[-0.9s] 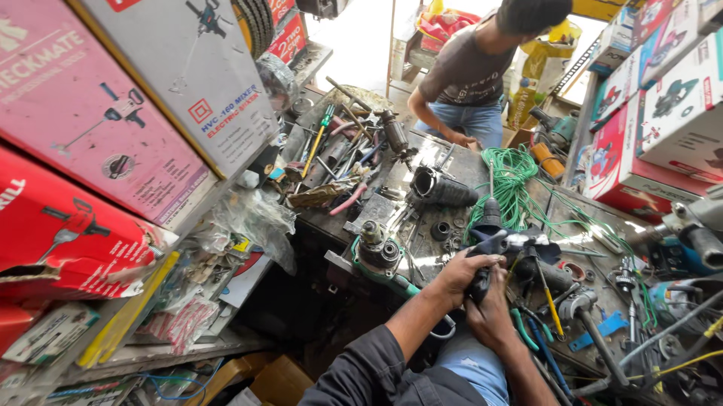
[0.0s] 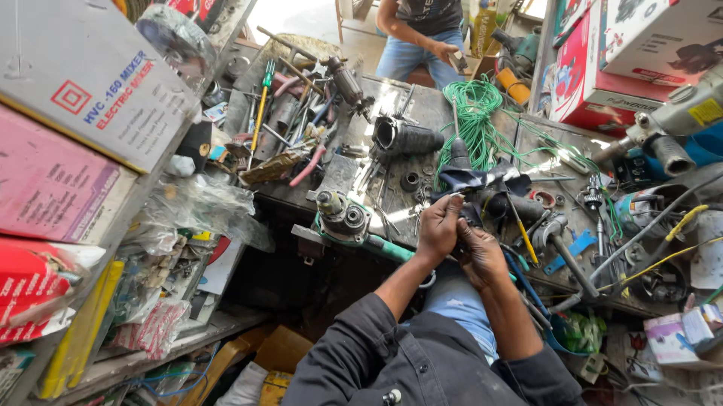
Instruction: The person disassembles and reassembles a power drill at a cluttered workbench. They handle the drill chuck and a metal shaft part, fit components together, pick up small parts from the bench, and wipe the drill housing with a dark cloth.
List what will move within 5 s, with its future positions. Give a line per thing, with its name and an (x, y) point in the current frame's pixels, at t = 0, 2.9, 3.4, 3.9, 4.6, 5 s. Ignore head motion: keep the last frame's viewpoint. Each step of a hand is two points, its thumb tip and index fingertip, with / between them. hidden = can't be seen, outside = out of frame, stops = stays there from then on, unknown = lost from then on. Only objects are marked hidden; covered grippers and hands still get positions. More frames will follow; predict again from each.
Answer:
yellow and green cardboard box: hidden hidden hidden hidden (382, 265) (415, 270)
right hand: (464, 214)/(455, 223) (399, 101)/(402, 95) unknown

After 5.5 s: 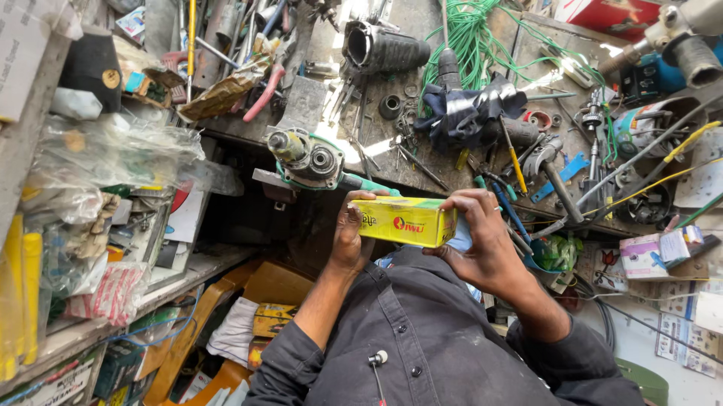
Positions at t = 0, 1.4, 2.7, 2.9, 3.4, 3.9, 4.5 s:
yellow and green cardboard box: (403, 221) (399, 205) (462, 213) (482, 200) (428, 190) (464, 148) (448, 137)
left hand: (353, 208)/(373, 199) (365, 176)/(385, 179) (452, 180)/(444, 175) (520, 186)/(492, 170) (550, 197)/(524, 180) (473, 105)/(460, 102) (400, 77)/(407, 86)
right hand: (427, 250)/(446, 203) (408, 254)/(395, 235) (503, 202)/(473, 193) (490, 190)/(455, 175) (510, 179)/(479, 167) (491, 168)/(464, 154) (413, 166)/(405, 161)

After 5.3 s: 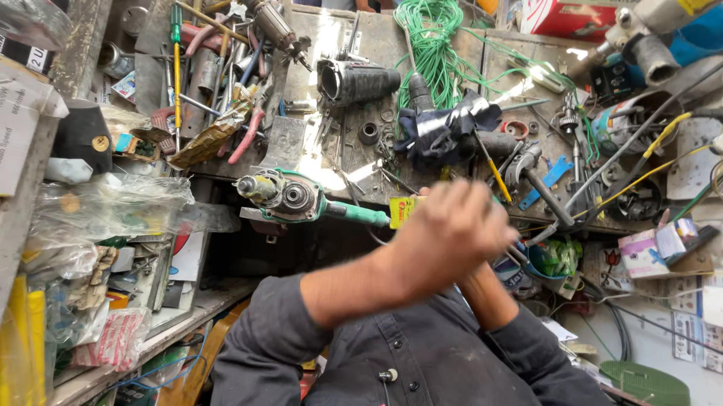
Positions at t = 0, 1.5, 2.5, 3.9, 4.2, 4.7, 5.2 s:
yellow and green cardboard box: (404, 211) (425, 199) (405, 167) (411, 151) (420, 162) (428, 164) (408, 134)
metal drill shaft with gear: hidden hidden (428, 222) (428, 215) (429, 225) (441, 226) (471, 225)
left hand: (515, 222)/(480, 214) (431, 177)/(437, 130) (378, 125)/(399, 123) (391, 106)/(406, 105) (403, 114)/(418, 112) (409, 110)/(414, 115) (371, 84)/(387, 84)
right hand: (452, 191)/(429, 181) (438, 212)/(421, 200) (440, 212)/(427, 204) (444, 213)/(430, 208) (442, 209)/(413, 219) (451, 216)/(427, 228) (488, 249)/(458, 253)

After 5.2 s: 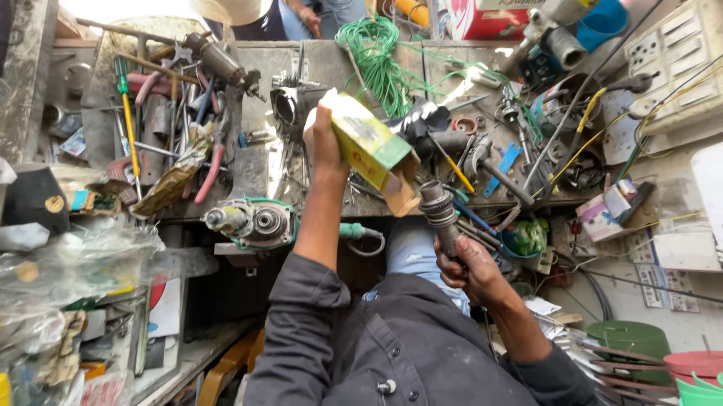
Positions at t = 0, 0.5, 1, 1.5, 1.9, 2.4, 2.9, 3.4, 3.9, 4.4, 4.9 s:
yellow and green cardboard box: (367, 144) (393, 167) (412, 174) (408, 184) stops
metal drill shaft with gear: (442, 219) (437, 225) (407, 225) (394, 220) (376, 228) (373, 232) (393, 219) (384, 223) (370, 228) (374, 235) (378, 224)
left hand: (324, 104)/(339, 101) (372, 154)/(361, 148) (391, 172)/(367, 157) (395, 237)/(381, 207) (384, 255)/(381, 239) (370, 250)/(380, 240) (380, 229)/(374, 209) (386, 239)/(377, 231) (361, 222)/(372, 229) (377, 249)/(384, 217) (378, 247)/(389, 215)
right hand: (462, 237)/(436, 247) (442, 245)/(444, 226) (426, 238)/(426, 215) (406, 228)/(402, 207) (396, 233)/(387, 203) (422, 218)/(394, 207) (407, 198)/(402, 198) (417, 194)/(399, 197) (406, 198)/(384, 195) (404, 188)/(387, 192) (393, 194)/(392, 202)

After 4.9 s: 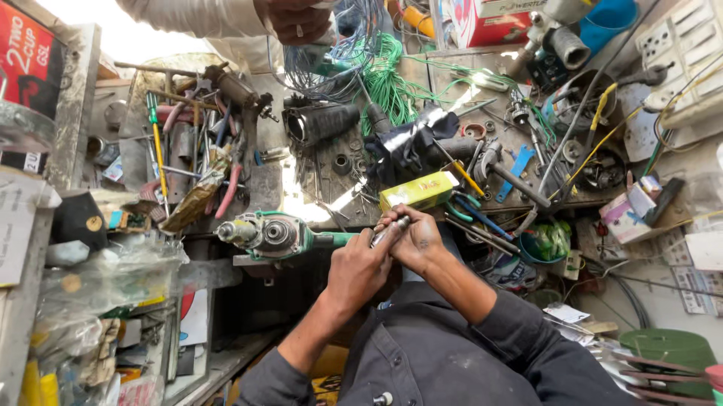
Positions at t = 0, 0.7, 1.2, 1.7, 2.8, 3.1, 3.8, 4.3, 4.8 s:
metal drill shaft with gear: (389, 232) (374, 234) (381, 234) (384, 229) (384, 232) (390, 242) (360, 248) (352, 280) (293, 310)
left hand: (389, 256)/(398, 223) (374, 244)/(372, 214) (385, 249)/(386, 215) (389, 249)/(391, 213) (383, 247)/(377, 218) (387, 255)/(389, 230) (348, 245)/(369, 233) (343, 284)/(363, 272) (278, 314)/(297, 290)
right hand: (403, 202)/(403, 210) (409, 205)/(392, 203) (407, 210)/(390, 209) (411, 207)/(396, 206) (412, 202)/(394, 204) (398, 208)/(397, 212) (400, 207)/(387, 214) (375, 212)/(369, 206) (346, 188)/(338, 186)

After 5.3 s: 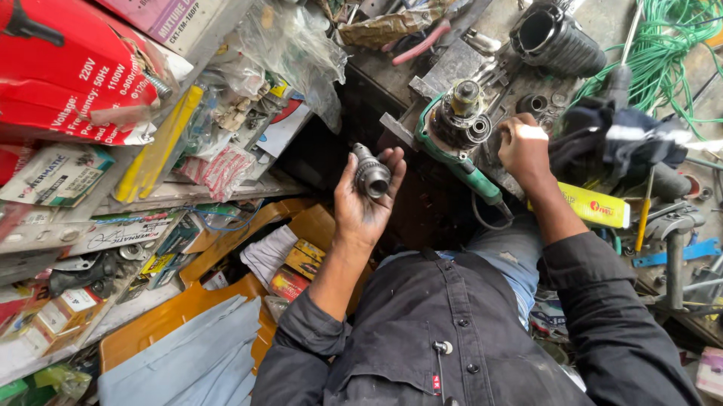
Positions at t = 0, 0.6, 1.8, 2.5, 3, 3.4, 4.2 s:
metal drill shaft with gear: (369, 171) (360, 164) (340, 182) (354, 185) (368, 175) (362, 153) (374, 67)
left hand: (348, 156)/(378, 153) (338, 147)/(365, 142) (321, 156)/(336, 163) (333, 145)/(348, 164) (350, 138)/(358, 156) (338, 111)/(349, 131) (344, 3)/(361, 38)
right hand: (502, 129)/(498, 123) (505, 133)/(505, 127) (599, 168)/(602, 162) (593, 145)/(597, 138) (506, 141)/(515, 102) (462, 152)/(478, 100) (471, 155)/(499, 97)

